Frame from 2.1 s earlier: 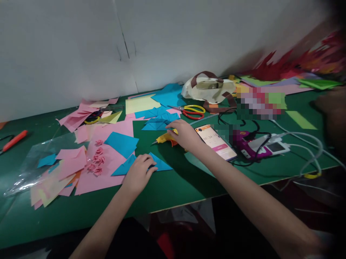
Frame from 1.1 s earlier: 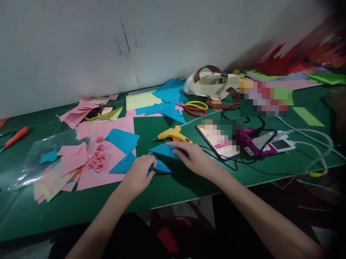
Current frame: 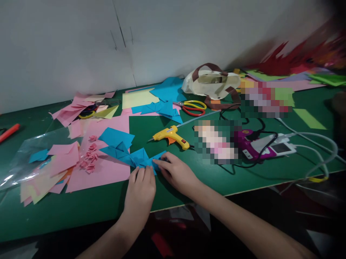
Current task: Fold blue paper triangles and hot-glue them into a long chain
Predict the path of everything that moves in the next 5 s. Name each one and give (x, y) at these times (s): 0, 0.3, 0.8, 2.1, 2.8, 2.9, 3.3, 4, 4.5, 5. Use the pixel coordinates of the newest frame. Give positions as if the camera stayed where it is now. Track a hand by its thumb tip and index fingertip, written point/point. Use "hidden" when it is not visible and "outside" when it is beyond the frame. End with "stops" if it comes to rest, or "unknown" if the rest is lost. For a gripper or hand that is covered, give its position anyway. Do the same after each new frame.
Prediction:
yellow hot glue gun: (170, 135) (170, 135) (169, 133) (165, 150) (168, 149) (170, 149) (173, 151) (167, 153) (171, 149) (173, 147)
folded blue paper triangle: (159, 160) (161, 163) (166, 167) stops
left hand: (146, 179)/(152, 169) (148, 182)/(154, 171) (148, 186)/(153, 170) stops
right hand: (161, 167)/(152, 162) (164, 159)/(161, 153) (175, 139)/(176, 137) (170, 156)/(169, 144) (176, 153)/(174, 147) (178, 153)/(175, 145) (182, 154)/(176, 143) (174, 156)/(168, 146) (177, 154)/(176, 149) (178, 152)/(179, 148)

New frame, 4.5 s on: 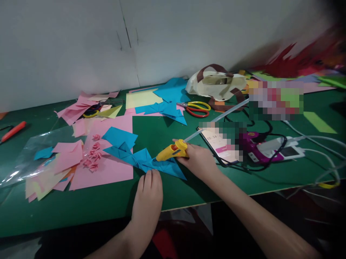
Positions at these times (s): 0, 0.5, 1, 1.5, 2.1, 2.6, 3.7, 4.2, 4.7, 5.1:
yellow hot glue gun: (175, 150) (176, 148) (174, 137) stops
chain of blue paper triangles: (135, 158) (135, 157) (135, 157) (133, 158) (139, 163) (139, 166) (142, 165) (142, 165) (142, 165) (143, 161)
folded blue paper triangle: (171, 168) (171, 168) (171, 168) (165, 162) (162, 161) (162, 162) (163, 162) stops
left hand: (151, 186)/(157, 172) (152, 186)/(157, 172) (151, 186)/(156, 172) (146, 183)/(157, 177) (147, 173)/(153, 156) (149, 164)/(148, 167) (148, 164)/(147, 169) (149, 164)/(149, 169) (149, 164)/(149, 169) (153, 165)/(154, 171)
right hand: (180, 154)/(179, 150) (181, 153)/(182, 149) (178, 143)/(185, 139) (160, 167)/(164, 162) (161, 163)/(157, 164) (161, 163)/(158, 167) (161, 168)/(161, 172) (162, 168)/(161, 173) (162, 168)/(162, 175) (160, 176)/(165, 174)

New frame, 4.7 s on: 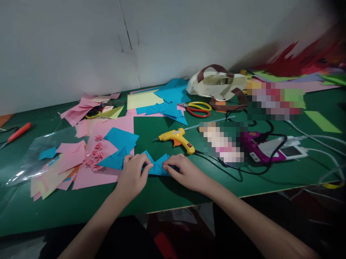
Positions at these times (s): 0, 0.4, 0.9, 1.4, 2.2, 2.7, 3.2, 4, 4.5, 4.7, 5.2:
yellow hot glue gun: (176, 137) (176, 137) (176, 137) (176, 137) (176, 137) (176, 137) (179, 128) (184, 151) (174, 159) (173, 158) (173, 156)
folded blue paper triangle: (164, 162) (166, 161) (168, 157) (169, 157) (167, 154) (167, 157) (168, 160) (161, 150) stops
left hand: (150, 164)/(150, 169) (154, 165)/(155, 171) (154, 169)/(157, 174) (155, 167)/(156, 174) (156, 169)/(156, 171) (142, 164)/(146, 157) (146, 168)/(152, 158) (141, 159)/(145, 157) stops
right hand: (163, 167)/(163, 175) (161, 176)/(165, 174) (164, 172)/(162, 173) (164, 169)/(164, 172) (164, 170)/(163, 171) (178, 150)/(179, 152) (185, 140)/(188, 133) (180, 153)/(187, 151) (175, 157)/(175, 153) (176, 157)/(171, 148) (178, 155)/(172, 146)

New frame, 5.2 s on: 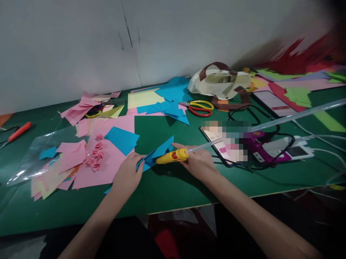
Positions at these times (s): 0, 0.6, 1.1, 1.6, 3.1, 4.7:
yellow hot glue gun: (174, 156) (175, 152) (179, 146) (179, 135) stops
chain of blue paper triangles: (144, 163) (144, 163) (142, 160) (133, 152) (160, 177) (160, 178)
folded blue paper triangle: (163, 148) (162, 148) (159, 149) (142, 131) (173, 149) (172, 147)
left hand: (143, 160)/(147, 157) (144, 160)/(149, 157) (141, 157)/(146, 153) (137, 149)/(140, 148) unknown
right hand: (180, 155)/(173, 146) (180, 153)/(174, 143) (174, 154)/(179, 135) (179, 143)/(192, 125) (165, 167)/(170, 174) (167, 163)/(171, 175)

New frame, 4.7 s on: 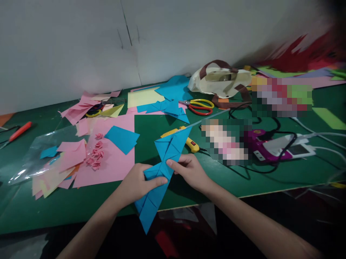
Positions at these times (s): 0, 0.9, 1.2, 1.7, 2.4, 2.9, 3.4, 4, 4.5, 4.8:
yellow hot glue gun: (178, 134) (178, 134) (178, 134) (178, 134) (178, 134) (178, 134) (178, 134) (180, 135) (202, 114) (201, 113)
chain of blue paper triangles: (160, 176) (161, 182) (161, 183) (159, 190) (158, 193) (165, 184) (152, 164) (145, 165) stops
folded blue paper triangle: (171, 146) (176, 155) (175, 157) (177, 163) (175, 160) (173, 152) (162, 136) (165, 162) stops
right hand: (167, 162)/(171, 174) (165, 173)/(178, 186) (166, 175)/(177, 188) (166, 177)/(173, 192) (165, 184)/(172, 199) (169, 177)/(178, 192) (172, 160)/(170, 162) (187, 144)/(189, 141) (204, 132)/(210, 125) (204, 130)/(207, 119)

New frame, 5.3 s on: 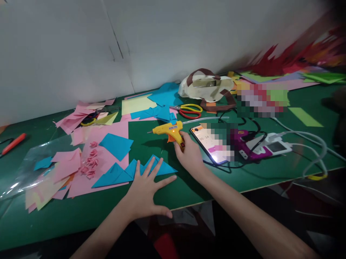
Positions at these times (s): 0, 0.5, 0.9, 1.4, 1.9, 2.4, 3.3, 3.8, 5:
yellow hot glue gun: (171, 130) (176, 113) (190, 104) (186, 110) (165, 132) (166, 132) (166, 132) (166, 132) (168, 129)
chain of blue paper triangles: (134, 172) (134, 172) (134, 172) (134, 172) (134, 172) (134, 172) (124, 167) (130, 163) (134, 163)
folded blue paper triangle: (159, 167) (159, 167) (159, 167) (159, 167) hidden hidden (143, 162) (144, 163) (146, 164)
folded blue paper triangle: (161, 113) (163, 113) (164, 113) (149, 128) (153, 158) (156, 153) (159, 156) (163, 162) (168, 167)
folded blue paper triangle: (169, 118) (173, 118) (175, 118) (182, 121) (190, 125) stops
left hand: (174, 218)/(177, 177) (151, 137)/(154, 127) (171, 121)/(169, 116) (148, 135)/(141, 125) (165, 162)/(159, 161) (168, 162)/(164, 160) (145, 172)/(148, 167) (148, 179)/(155, 174) (149, 185)/(158, 172)
right hand: (177, 143)/(178, 133) (179, 130)/(182, 120) (185, 120)/(192, 112) (185, 124)/(189, 116) (172, 138)/(172, 140) (165, 150)/(178, 157) (164, 154)/(175, 158) (168, 162)/(178, 164) (175, 140)/(176, 131)

